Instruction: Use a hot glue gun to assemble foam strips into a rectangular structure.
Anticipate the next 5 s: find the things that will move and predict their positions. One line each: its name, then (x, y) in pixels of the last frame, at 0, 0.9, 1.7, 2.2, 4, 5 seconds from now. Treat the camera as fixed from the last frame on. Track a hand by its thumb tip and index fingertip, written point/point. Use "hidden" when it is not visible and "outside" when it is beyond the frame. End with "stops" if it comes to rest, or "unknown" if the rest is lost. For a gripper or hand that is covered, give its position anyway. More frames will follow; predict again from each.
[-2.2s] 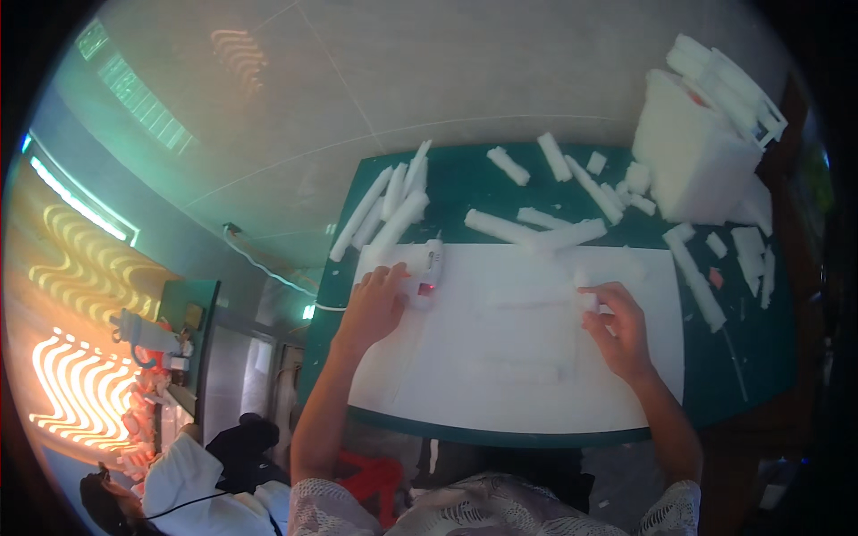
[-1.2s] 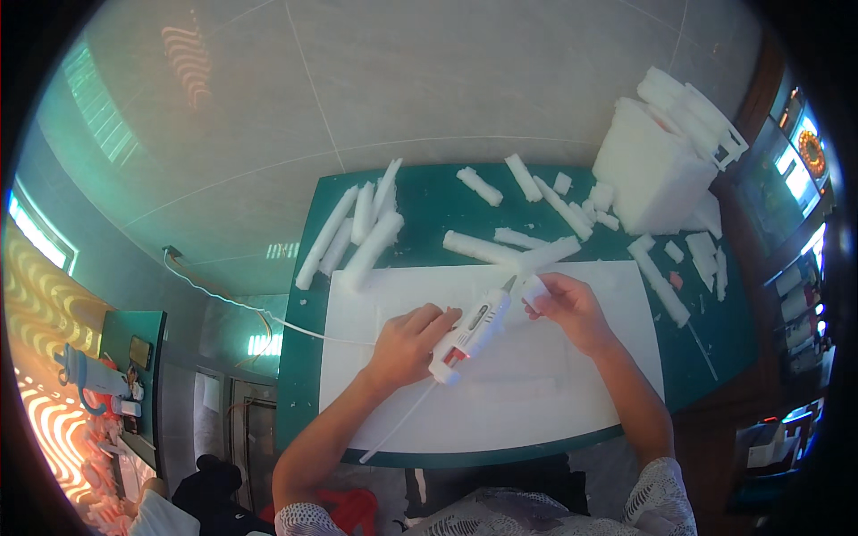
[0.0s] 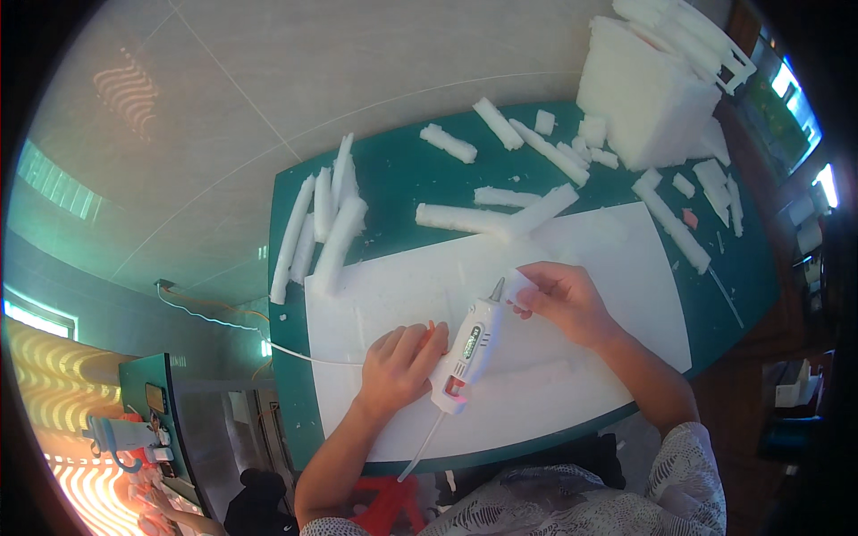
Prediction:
short white foam block: (517, 288) (520, 293) (523, 298) (522, 297) (524, 299) (524, 306)
left hand: (432, 347)/(442, 328) (437, 344)/(443, 325) (438, 348)/(446, 329) (437, 357)/(450, 334) (445, 368)/(450, 349) (442, 366)/(447, 346)
right hand: (520, 295)/(505, 279) (520, 300)/(503, 283) (524, 308)/(508, 288) (523, 310)/(507, 283) (522, 313)/(508, 284) (526, 319)/(508, 295)

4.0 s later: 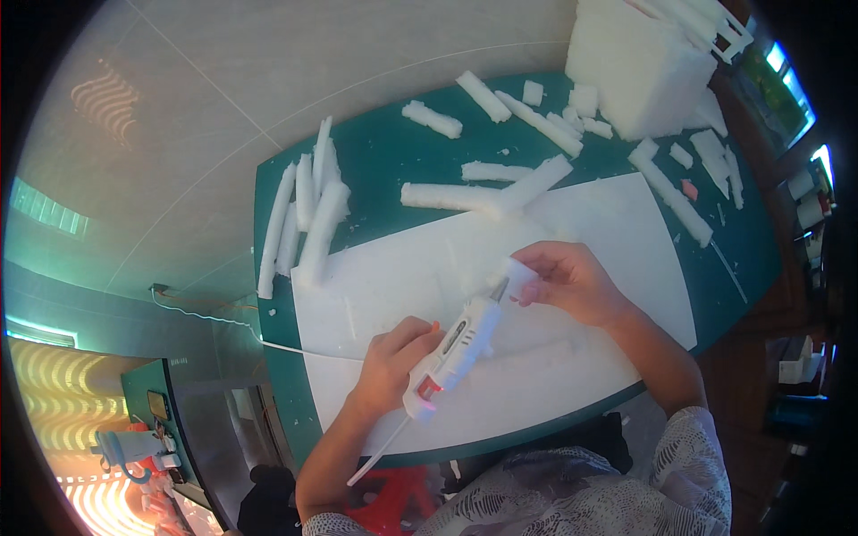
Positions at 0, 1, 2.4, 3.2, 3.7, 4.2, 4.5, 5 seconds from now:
white hot glue gun: (456, 348) (455, 347) (459, 343) (465, 347) (465, 338) (460, 331) (448, 333) (458, 339)
left hand: (440, 355)/(443, 335) (436, 353)/(441, 332) (425, 347)/(434, 329) (419, 348)/(428, 332) (418, 343)/(423, 323) (416, 332)/(421, 314) (411, 337)/(415, 315) (417, 350)/(435, 323)

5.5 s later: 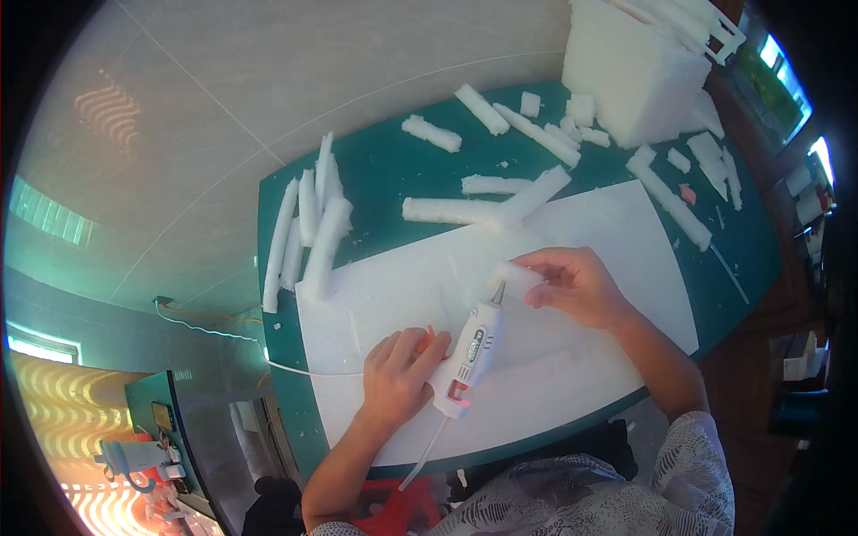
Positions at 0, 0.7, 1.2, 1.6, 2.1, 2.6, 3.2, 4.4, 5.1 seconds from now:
white hot glue gun: (471, 352) (469, 352) (466, 349) (415, 325) (391, 306) (373, 295) (386, 302) (413, 317) (413, 317)
short white foam block: (517, 280) (513, 284) (515, 284) (520, 276) (521, 269) (512, 283) (497, 321) (487, 307) (461, 293)
long white foam strip: hidden hidden hidden (483, 284) (483, 284) (483, 284) (483, 284) (517, 285) (518, 273)
left hand: (430, 363)/(444, 337) (424, 364)/(443, 337) (423, 360)/(441, 335) (411, 344)/(407, 317) (400, 329)/(394, 315) (389, 318)/(388, 307) (373, 328)/(371, 301) (444, 353)/(441, 312) (451, 340)/(454, 304)
right hand: (520, 298)/(511, 266) (515, 306)/(508, 269) (515, 305)/(508, 270) (527, 280)/(510, 264) (534, 263)/(507, 256) (532, 289)/(504, 266) (517, 320)/(487, 308) (514, 331)/(492, 292) (597, 270)/(593, 240)

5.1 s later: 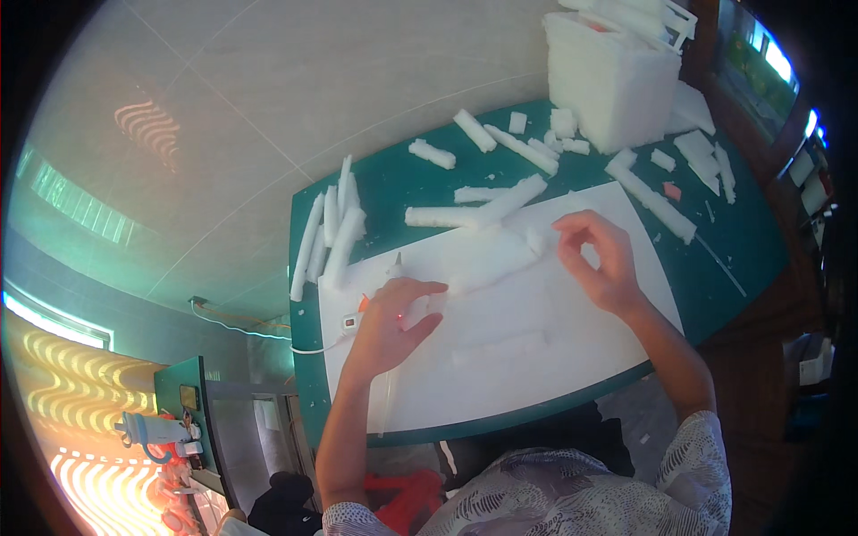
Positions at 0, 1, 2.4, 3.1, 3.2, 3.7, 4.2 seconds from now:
short white foam block: (445, 281) (426, 283) (433, 279) stops
left hand: (437, 321)/(439, 289) (430, 299)/(423, 277) (439, 296)/(433, 274) stops
right hand: (561, 259)/(553, 232) (531, 271)/(523, 219) (530, 270)/(526, 222) (529, 271)/(526, 224) (529, 271)/(526, 224) (529, 273)/(520, 227) (525, 280)/(509, 269)

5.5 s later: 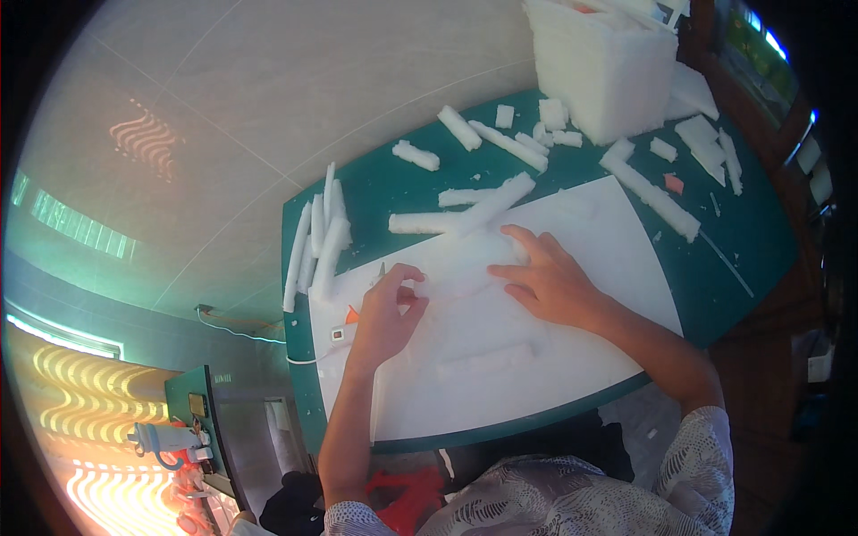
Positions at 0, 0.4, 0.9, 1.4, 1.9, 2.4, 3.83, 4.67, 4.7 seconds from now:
left hand: (422, 301)/(419, 282) (423, 300)/(420, 281) (423, 302)/(421, 282) (422, 302)/(420, 281) (408, 296)/(399, 276) (414, 297)/(403, 274) (414, 297)/(401, 263) (423, 313)/(428, 278) (422, 313)/(427, 278)
right hand: (513, 289)/(496, 274) (513, 289)/(496, 274) (513, 289)/(496, 275) (516, 285)/(493, 265) (530, 277)/(510, 210) (535, 277)/(509, 214) (530, 255)/(524, 211) (531, 272)/(513, 229) (531, 271)/(513, 229)

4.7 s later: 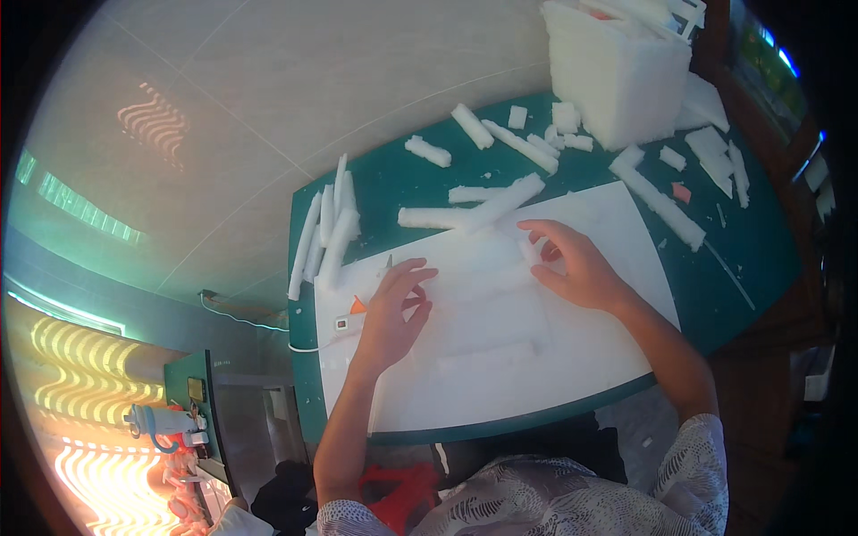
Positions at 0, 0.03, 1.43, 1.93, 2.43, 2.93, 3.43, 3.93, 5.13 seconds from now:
short white foam block: (434, 285) (435, 285) (444, 276) (452, 236) (455, 190) (452, 178) (453, 191) (465, 217) (514, 243)
long white foam strip: (481, 277) (482, 277) (496, 266) (510, 233) (516, 205) (507, 211) (495, 229) (494, 259) (513, 283)
short white foam block: (530, 252) (530, 252) (550, 235) (576, 205) (587, 192) (574, 202) (556, 223) (537, 262) hidden
left hand: (428, 307)/(435, 272) (428, 306)/(434, 273) (386, 301)/(382, 273) (390, 303)/(391, 280) (412, 300)/(414, 283) (418, 245)/(411, 222) (441, 215)/(430, 201) (445, 237)/(437, 232) (490, 291)/(494, 269)
right hand: (537, 272)/(521, 228) (537, 271)/(521, 228) (553, 249)/(544, 222) (580, 218)/(570, 186) (592, 201)/(583, 173) (585, 212)/(568, 185) (568, 229)/(551, 203) (551, 271)/(537, 253) (518, 322)/(504, 281)

